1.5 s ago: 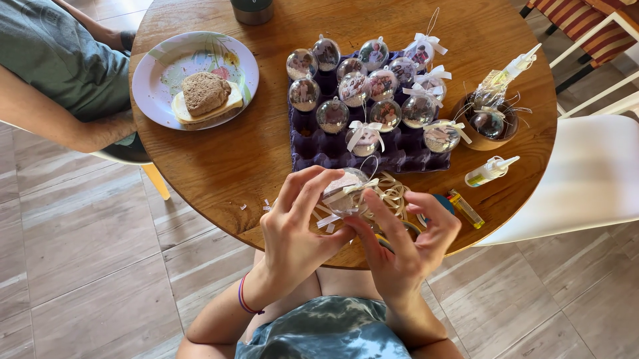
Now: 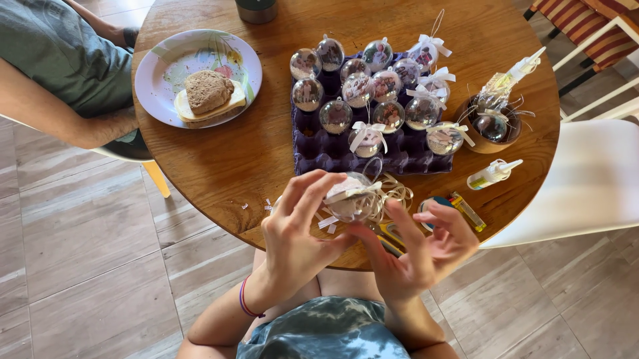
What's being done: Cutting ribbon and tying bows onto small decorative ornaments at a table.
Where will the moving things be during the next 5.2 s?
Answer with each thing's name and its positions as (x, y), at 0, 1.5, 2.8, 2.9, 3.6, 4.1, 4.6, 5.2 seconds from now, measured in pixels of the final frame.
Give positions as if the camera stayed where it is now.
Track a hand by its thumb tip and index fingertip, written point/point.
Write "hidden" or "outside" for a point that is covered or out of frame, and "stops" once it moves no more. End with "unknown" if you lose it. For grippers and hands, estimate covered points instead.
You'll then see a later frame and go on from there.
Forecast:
clear photo ornament with cream bow: (350, 196) (352, 48) (375, 24) (372, 21) (357, 16) (370, 30) (393, 70) (389, 77)
clear ornament with pink photo: (384, 86) (384, 86) (384, 86) (384, 86) (389, 76) (419, 52) (556, 76) (573, 98)
left hand: (352, 219)/(341, 179) (361, 66)/(348, 26) (380, 42)/outside (379, 41)/outside (366, 41)/outside (377, 49)/(364, 8) (399, 88)/(387, 50) (393, 94)/(385, 55)
right hand: (355, 224)/(392, 207) (464, 205)/(494, 192) (450, 95)/(453, 89) (413, 66)/(412, 57) (394, 57)/(392, 52) (431, 29)/(433, 22) (597, 49)/(603, 46) (618, 72)/(624, 74)

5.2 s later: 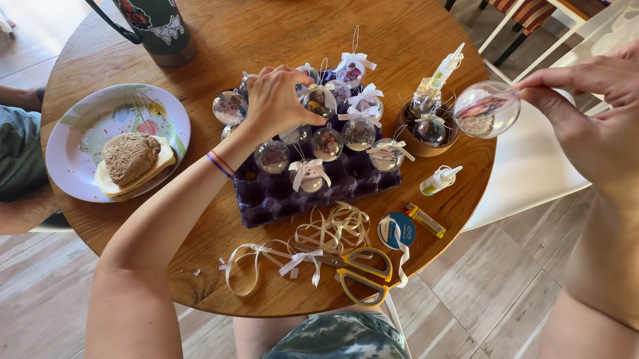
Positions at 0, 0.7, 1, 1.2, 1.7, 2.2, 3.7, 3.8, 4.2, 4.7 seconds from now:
clear ornament with pink photo: (486, 110) (457, 121) (354, 166) (280, 188) (248, 189) stops
thin silver string: hidden hidden hidden hidden hidden hidden (454, 108) (454, 108) (476, 68) (279, 267)
left hand: (325, 121)/(308, 83) (329, 123)/(307, 83) (269, 139)/(248, 89) (227, 214)/(208, 172) (244, 221)/(218, 179) (249, 209)/(229, 179) (277, 293)/(269, 268) (277, 293)/(269, 269) (271, 295)/(262, 269) (282, 299)/(291, 290)
right hand: (519, 82)/(524, 83) (487, 96)/(492, 87) (356, 149)/(359, 141) (271, 176)/(270, 169) (242, 176)/(241, 175) (251, 174)/(239, 147) (458, 113)/(464, 109) (459, 111)/(465, 108) (484, 61)/(491, 64) (288, 269)/(288, 271)

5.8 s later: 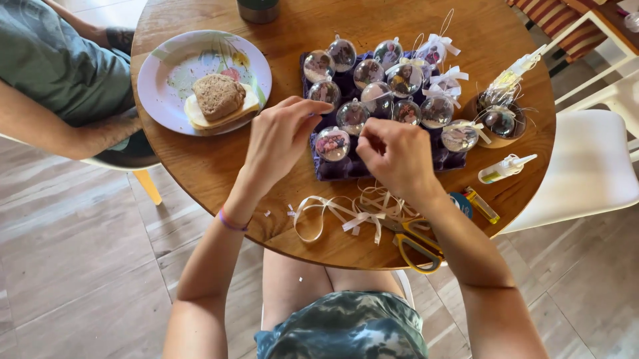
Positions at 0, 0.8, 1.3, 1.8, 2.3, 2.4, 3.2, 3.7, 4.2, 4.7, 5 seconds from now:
thin silver string: (345, 124) (342, 127) (341, 126) (336, 124) (334, 114) (335, 119) stops
left hand: (320, 117)/(328, 109) (328, 119)/(338, 121) (330, 121)/(339, 123) (324, 113)/(327, 111) (321, 105)/(324, 103) (322, 104)/(326, 102) (333, 108)/(337, 108) (331, 110)/(336, 107) (333, 111)/(336, 110) stops
right hand: (362, 137)/(369, 149) (342, 144)/(350, 151) (340, 140)/(347, 146) (348, 147)/(357, 153) (354, 131)/(355, 136) (348, 134)/(348, 139) (340, 121)/(345, 113) (338, 123)/(340, 120) stops

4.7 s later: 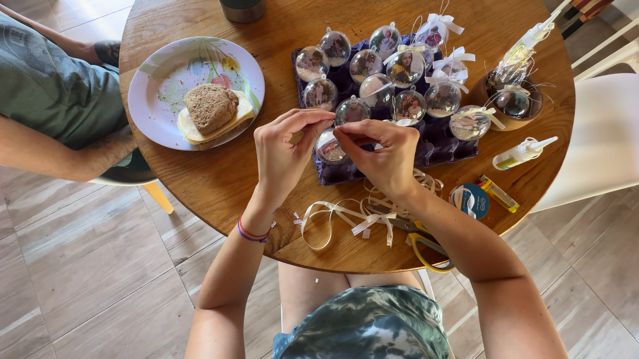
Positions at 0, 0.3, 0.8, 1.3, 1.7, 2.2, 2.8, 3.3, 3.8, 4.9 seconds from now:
thin silver string: (333, 124) (334, 124) (331, 125) (329, 124) (326, 119) (327, 117) (324, 116) (322, 118) (319, 122) (325, 127)
left hand: (328, 119)/(333, 116) (331, 120)/(334, 119) (328, 123)/(329, 123) (326, 122)/(327, 117) (319, 120)/(321, 116) (322, 120)/(325, 116) (317, 117)/(319, 114) (315, 117)/(316, 114) (309, 114)/(312, 114) (320, 129)/(322, 129)
right hand: (335, 129)/(337, 125) (334, 131)/(338, 126) (332, 134)/(341, 110) (335, 130)/(340, 102) (329, 128)/(330, 105) (331, 121)/(332, 113) (345, 112)/(331, 102) (325, 127)/(326, 115) (324, 130)/(326, 125) (328, 131)/(331, 127)

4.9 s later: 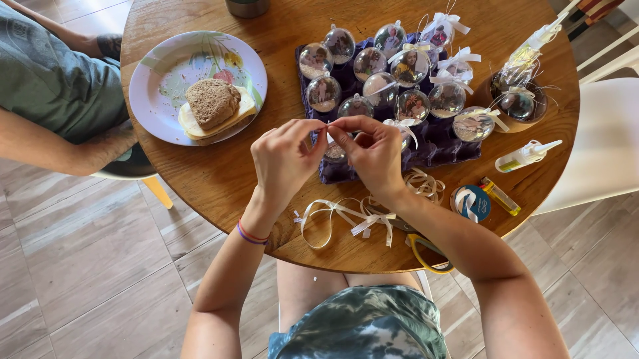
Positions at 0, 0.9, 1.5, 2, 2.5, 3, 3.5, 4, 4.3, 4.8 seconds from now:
left hand: (322, 129)/(324, 130) (306, 112)/(329, 123) (325, 127)/(328, 125) (326, 127)/(330, 132) (323, 133)/(327, 138) (325, 130)/(325, 130) stops
right hand: (330, 131)/(333, 128) (330, 127)/(327, 127) (336, 128)/(334, 126) (338, 128)/(334, 128) (335, 129)/(332, 124) (334, 126)/(332, 126) (339, 123)/(336, 132) (343, 124)/(338, 130) stops

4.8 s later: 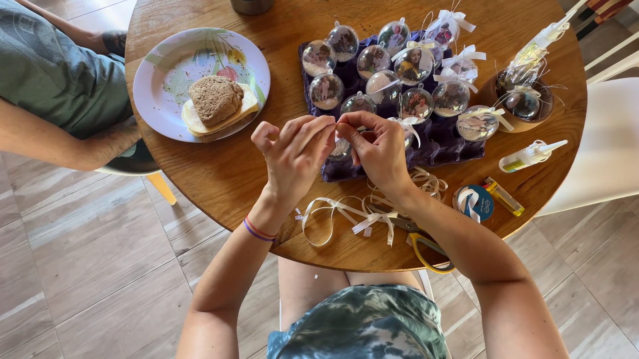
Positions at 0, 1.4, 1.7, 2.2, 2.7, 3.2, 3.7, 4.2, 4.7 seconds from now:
left hand: (329, 125)/(335, 128) (333, 129)/(336, 112) (331, 125)/(337, 123) (321, 131)/(323, 138) (327, 134)/(331, 126) (321, 130)/(324, 138) (322, 136)/(327, 122) (327, 129)/(334, 134) (327, 134)/(335, 139)

